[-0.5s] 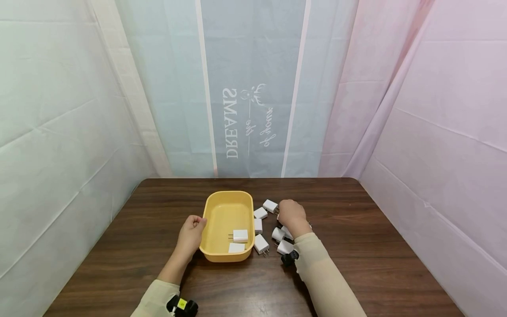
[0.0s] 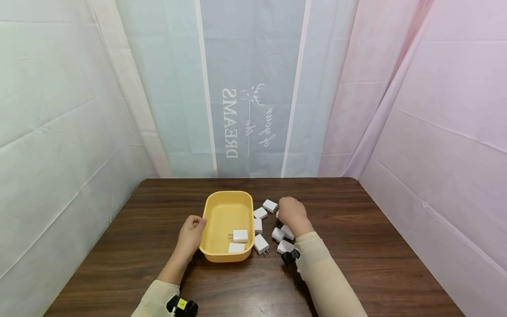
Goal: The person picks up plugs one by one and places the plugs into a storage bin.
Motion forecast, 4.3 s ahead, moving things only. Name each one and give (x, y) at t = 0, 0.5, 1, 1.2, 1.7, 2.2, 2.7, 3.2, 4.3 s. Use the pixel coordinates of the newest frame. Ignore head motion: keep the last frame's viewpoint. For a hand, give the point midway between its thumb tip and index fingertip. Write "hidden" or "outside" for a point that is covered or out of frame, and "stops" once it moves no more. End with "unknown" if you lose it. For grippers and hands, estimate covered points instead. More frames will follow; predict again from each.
white plug: (278, 214) (275, 212) (270, 210) (267, 211) (261, 213) (252, 215) (242, 222) (231, 231) (221, 238)
right hand: (286, 215) (284, 213) (278, 214) (275, 215) (268, 216) (258, 220) (247, 225) (236, 234) (223, 242)

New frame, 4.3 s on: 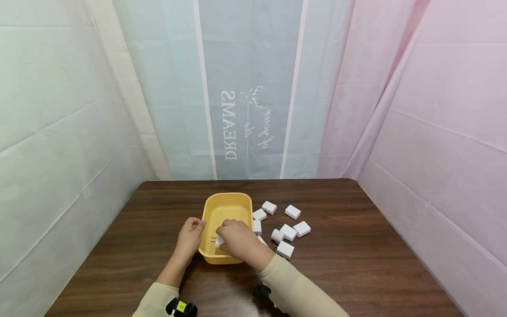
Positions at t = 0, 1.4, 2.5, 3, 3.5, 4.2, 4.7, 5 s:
white plug: (220, 240) (217, 247) (217, 250) (221, 251) stops
right hand: (222, 244) (219, 252) (218, 252) (221, 247) (226, 241) (235, 228) (246, 217) (253, 213)

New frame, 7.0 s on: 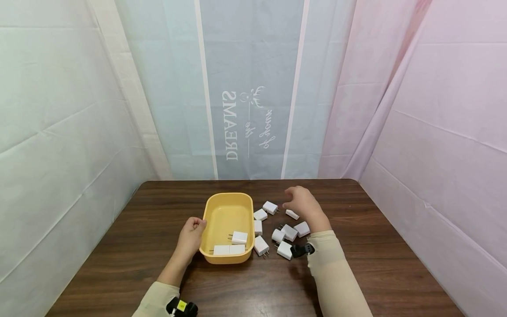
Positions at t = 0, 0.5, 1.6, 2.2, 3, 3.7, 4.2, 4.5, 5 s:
white plug: (292, 214) (292, 214) (291, 210) (291, 210) (292, 210) (286, 205) (276, 202) (270, 203) (261, 206)
right hand: (289, 200) (292, 203) (297, 211) (297, 214) (299, 214) (293, 206) (281, 205) (276, 206) (265, 207)

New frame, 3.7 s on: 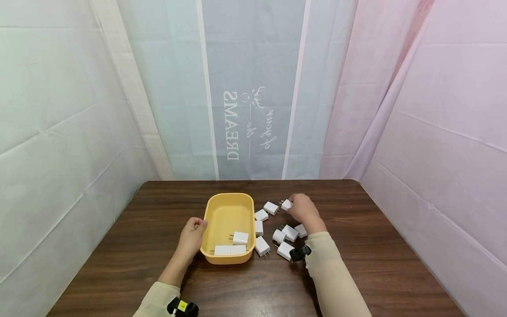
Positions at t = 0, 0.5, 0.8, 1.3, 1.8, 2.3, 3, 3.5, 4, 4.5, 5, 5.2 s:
white plug: (287, 205) (277, 203) (271, 203) (262, 206) (253, 210) (245, 215) (235, 223) (228, 228) (222, 233) (219, 236) stops
right hand: (294, 206) (282, 206) (277, 206) (266, 208) (255, 212) (247, 217) (237, 225) (230, 231) (225, 236) (222, 238) stops

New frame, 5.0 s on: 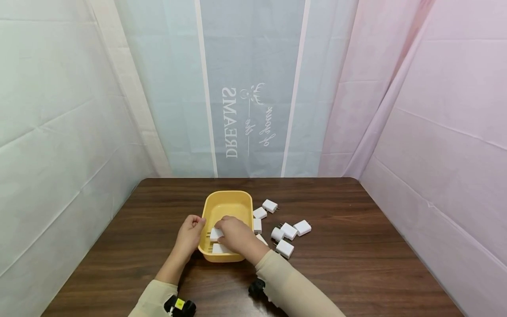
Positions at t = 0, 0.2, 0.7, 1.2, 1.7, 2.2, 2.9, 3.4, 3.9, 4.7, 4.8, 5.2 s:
right hand: (220, 236) (220, 236) (220, 237) (221, 239) (222, 240) (222, 237) (229, 225) (238, 217) (249, 210) (261, 212) (261, 214) (260, 220)

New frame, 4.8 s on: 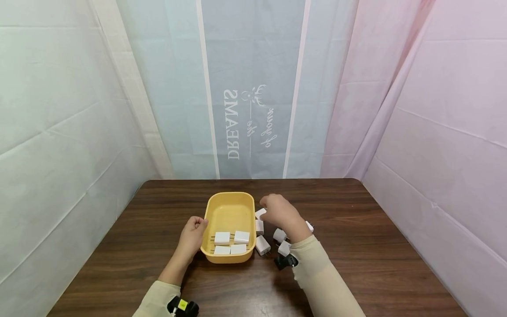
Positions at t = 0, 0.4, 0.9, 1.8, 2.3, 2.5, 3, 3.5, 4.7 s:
white plug: (259, 226) (259, 226) (259, 226) hidden hidden hidden hidden hidden (262, 209)
right hand: (264, 214) (263, 220) (262, 223) (259, 225) (257, 227) (256, 228) (257, 229) (257, 228) (265, 214)

